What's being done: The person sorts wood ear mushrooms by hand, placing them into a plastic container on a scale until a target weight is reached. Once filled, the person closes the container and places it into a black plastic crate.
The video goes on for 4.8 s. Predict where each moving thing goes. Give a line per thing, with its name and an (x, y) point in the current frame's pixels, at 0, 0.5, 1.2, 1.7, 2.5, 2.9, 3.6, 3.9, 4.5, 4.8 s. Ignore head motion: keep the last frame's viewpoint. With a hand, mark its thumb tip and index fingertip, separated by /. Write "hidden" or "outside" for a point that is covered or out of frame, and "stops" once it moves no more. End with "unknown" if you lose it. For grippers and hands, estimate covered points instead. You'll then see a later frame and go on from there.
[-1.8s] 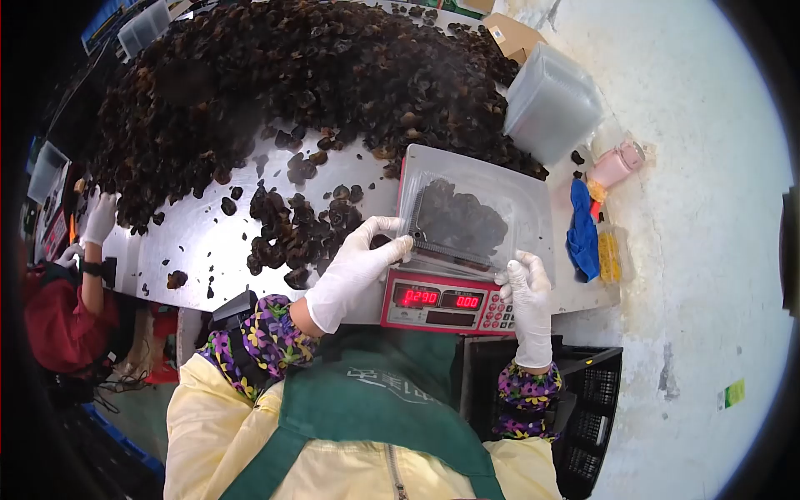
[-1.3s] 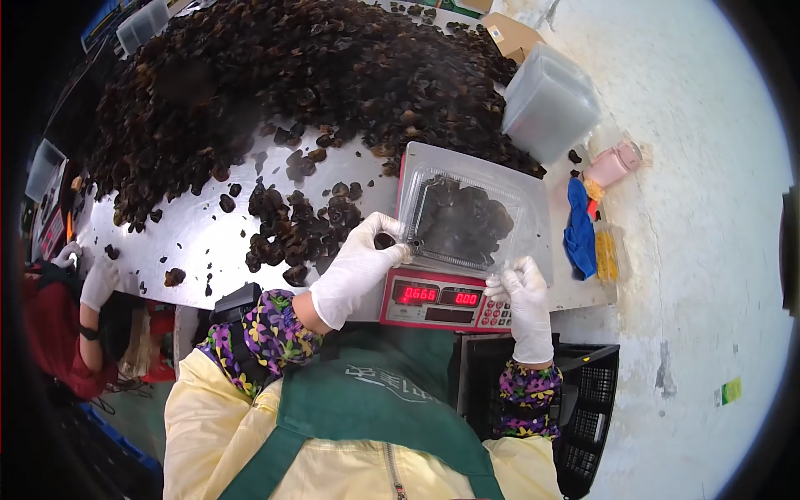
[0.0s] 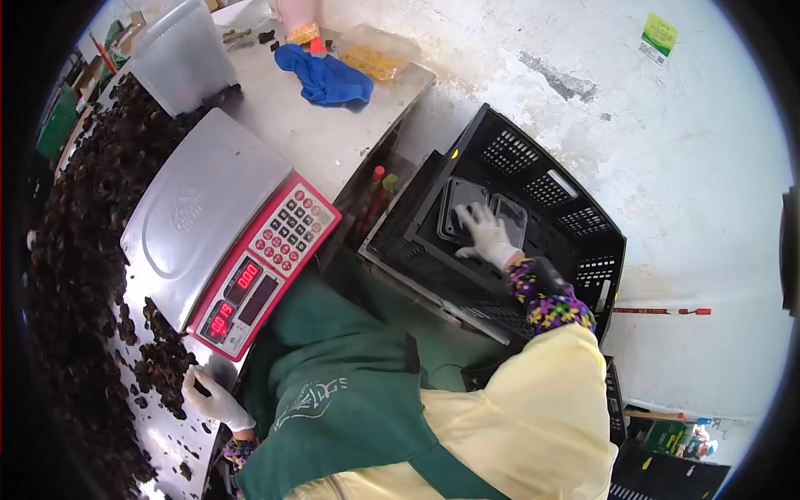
clear plastic clamshell container: hidden hidden hidden hidden (145, 215) (162, 231) stops
small black wood ear mushroom: hidden hidden hidden hidden hidden (111, 322) (165, 204) (191, 209) stops
left hand: (195, 371)/(190, 368) (199, 369)/(197, 367) (205, 368)/(195, 368) (211, 368)/(199, 367) (144, 250)/(135, 239) (109, 331)/(106, 330) (122, 253)/(118, 237) (96, 285)/(97, 279) (114, 319)/(114, 316) (121, 299)/(116, 295)
right hand: (461, 255)/(461, 207) (514, 208)/(534, 193) outside (208, 7)/(213, 1) (203, 261)/(184, 254) (195, 371)/(175, 372) (194, 394)/(181, 396) (200, 402)/(186, 401) (207, 391)/(196, 392) (208, 390)/(195, 390)

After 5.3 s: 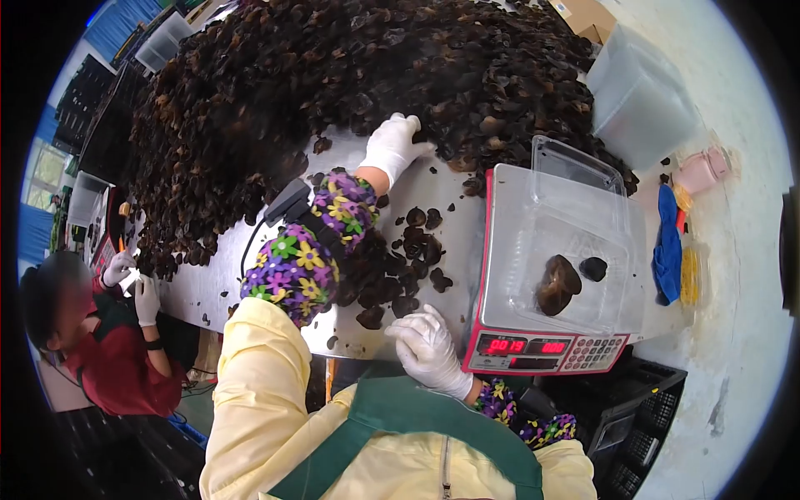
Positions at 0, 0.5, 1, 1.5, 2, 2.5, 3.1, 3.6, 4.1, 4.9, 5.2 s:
few wood ear mushrooms: (419, 135) (404, 166) (542, 222) (539, 267) stops
small heap of wood ear mushrooms: (398, 265) (398, 265) (398, 265) (398, 265) (398, 265) (398, 265) (398, 265) (398, 265) (398, 265) (381, 263) (391, 250)
left hand: (423, 140)/(413, 134) (403, 150)/(414, 153) (546, 244)/(558, 218) (381, 179)/(381, 163) (371, 202)/(370, 197) (387, 207)/(388, 198) (267, 306)/(244, 287) (326, 232)/(311, 204) (316, 200)/(309, 176) (343, 322)/(314, 265) (373, 270)/(338, 229)
right hand: (398, 342)/(391, 333) (399, 343)/(393, 335) (396, 344)/(391, 334) (396, 344)/(390, 337) (396, 342)/(387, 333) (398, 340)/(388, 334) (396, 341)/(386, 334) (406, 336)/(396, 318) (420, 303)/(448, 269) (423, 258)/(454, 233) (418, 225)/(423, 208)

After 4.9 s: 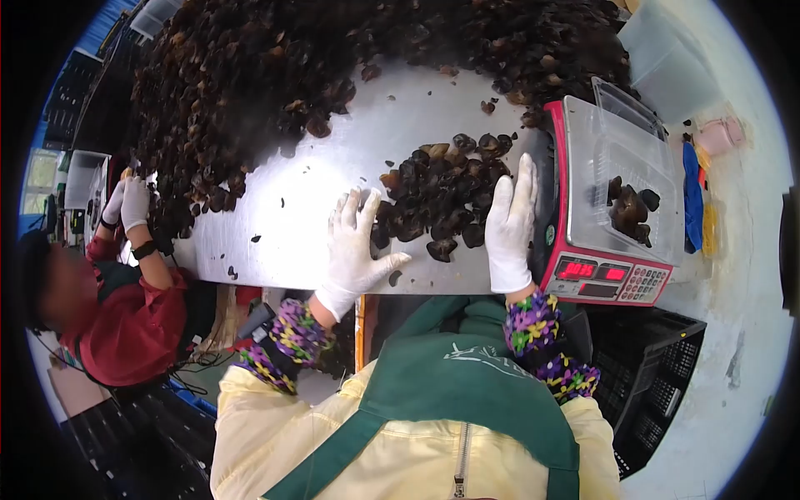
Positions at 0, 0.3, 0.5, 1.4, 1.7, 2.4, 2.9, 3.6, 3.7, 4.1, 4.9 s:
handful of wood ear mushroom scraps: hidden hidden hidden (451, 211) (451, 211) (444, 197) (300, 282) hidden hidden hidden hidden
left hand: (406, 255)/(374, 192) (444, 194)/(406, 150) (453, 166)/(441, 141) (232, 335)/(225, 328) (322, 303)/(283, 270) (443, 179)/(452, 167) (299, 281)/(298, 264) (281, 44)/outside outside (627, 81)/(634, 68) (520, 87)/(522, 80)
right hand: (502, 179)/(528, 157) (492, 147)/(489, 134) (463, 157)/(449, 143) (240, 351)/(227, 306) (403, 300)/(421, 236) (421, 223)/(462, 167) (305, 293)/(295, 261) (425, 260)/(432, 209) (443, 259)/(451, 213) (449, 260)/(444, 230) (453, 256)/(451, 223)

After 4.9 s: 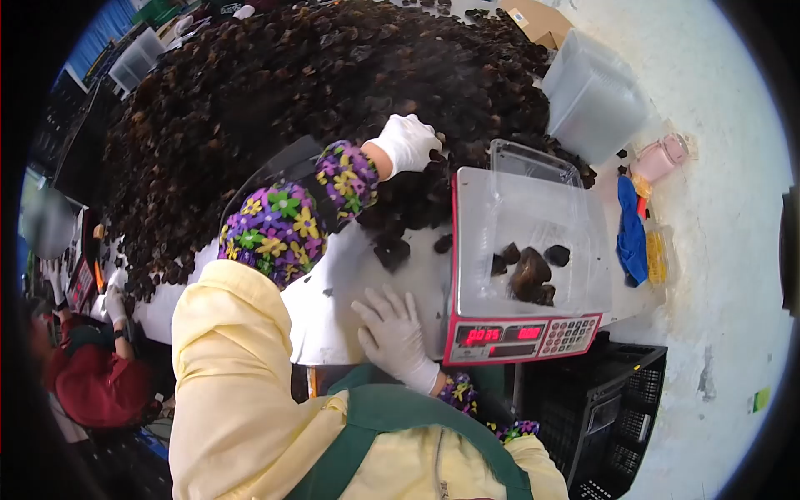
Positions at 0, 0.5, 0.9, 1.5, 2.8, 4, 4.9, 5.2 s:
few wood ear mushrooms: hidden hidden hidden hidden (306, 263) (298, 280) (549, 281) (528, 281)
left hand: (425, 162)/(429, 153) (286, 232)/(279, 209) (326, 306)/(323, 284) (283, 272)/(263, 253) (316, 260)/(307, 258) (301, 288)/(298, 269) (554, 291)/(569, 255) (368, 278)/(370, 262)
right hand: (363, 330)/(359, 301) (364, 324)/(360, 287) (378, 336)/(368, 327) (375, 363)/(365, 354) (375, 351)/(364, 347) (419, 340)/(415, 321) (580, 319)/(586, 299) (543, 330)/(540, 321)

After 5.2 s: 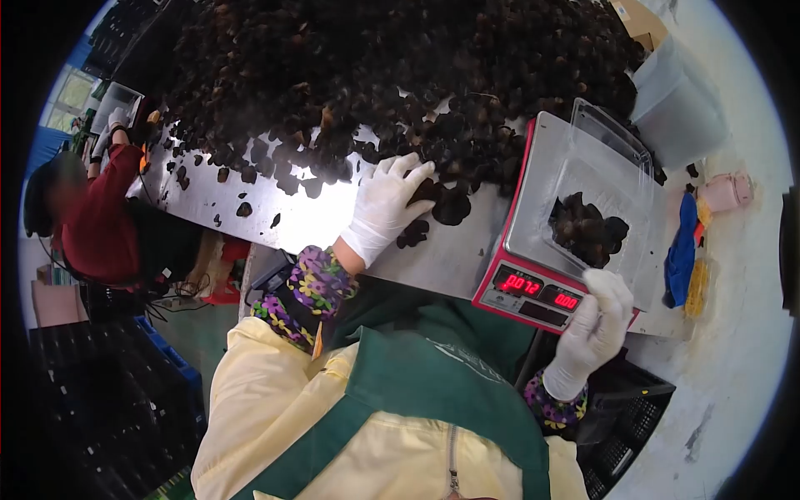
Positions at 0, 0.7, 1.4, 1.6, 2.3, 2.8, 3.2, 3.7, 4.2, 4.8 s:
few wood ear mushrooms: (422, 194) (361, 165) (370, 176) (368, 159) (545, 160) (592, 216) hidden hidden hidden hidden
few wood ear mushrooms: hidden hidden hidden hidden hidden hidden (362, 157) (388, 142) (320, 170) (354, 157)
left hand: (423, 191)/(430, 173) (338, 140)/(365, 139) (366, 156)/(376, 154) (372, 139)/(375, 134) (552, 149)/(565, 130) (472, 157)/(477, 142) (346, 157)/(346, 144) (391, 143)/(392, 128) (287, 139)/(317, 137) (367, 155)/(359, 139)
right hand: (588, 291)/(590, 278) (520, 287)/(517, 273) (542, 301)/(543, 289) (524, 292)/(525, 280) (590, 290)/(596, 278) (563, 305)/(567, 294) (488, 276)/(484, 262) (448, 274)/(441, 261) (419, 232)/(413, 218) (402, 209)/(400, 196)

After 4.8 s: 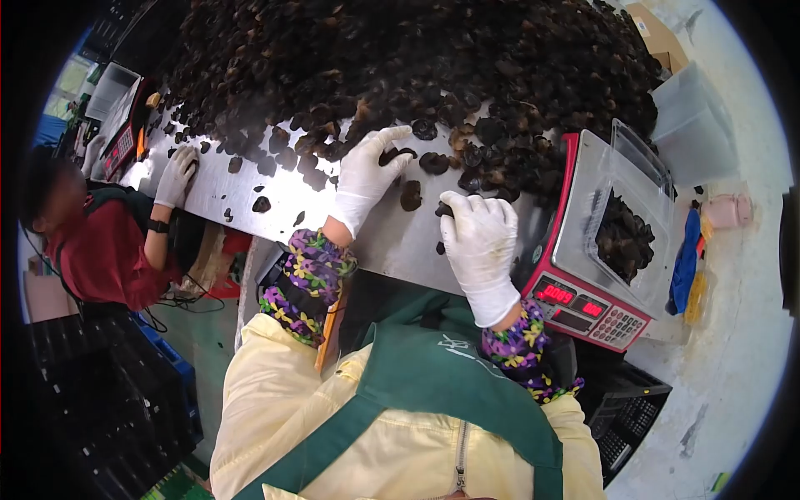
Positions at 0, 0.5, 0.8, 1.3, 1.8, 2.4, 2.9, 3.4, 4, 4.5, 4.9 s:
few wood ear mushrooms: (395, 156) (436, 152) (629, 212) (661, 253) (634, 234) hidden hidden hidden hidden hidden hidden
small black wood ear mushroom: (444, 210) (665, 262) (656, 263) hidden hidden hidden hidden hidden hidden hidden hidden
few wood ear mushrooms: hidden hidden hidden hidden (437, 160) (400, 154) (371, 151) (343, 117) (359, 129) (398, 156) (472, 145)
left hand: (412, 156)/(404, 138) (447, 154)/(446, 143) (635, 216)/(648, 201) (646, 244)/(670, 239) (435, 161)/(432, 151) (445, 151)/(444, 144) (378, 147)/(365, 136) (354, 109)/(351, 109) (346, 111)/(353, 109) (412, 159)/(408, 147) (475, 146)/(473, 151)
right hand: (450, 216)/(449, 203) (656, 270)/(675, 252) (652, 286)/(669, 270) (656, 314)/(663, 299) (612, 287)/(613, 272) (590, 289)/(590, 272) (562, 287)/(562, 272) (561, 288)/(562, 273) (558, 289)/(559, 273) (564, 299)/(568, 284) (588, 312)/(599, 302)

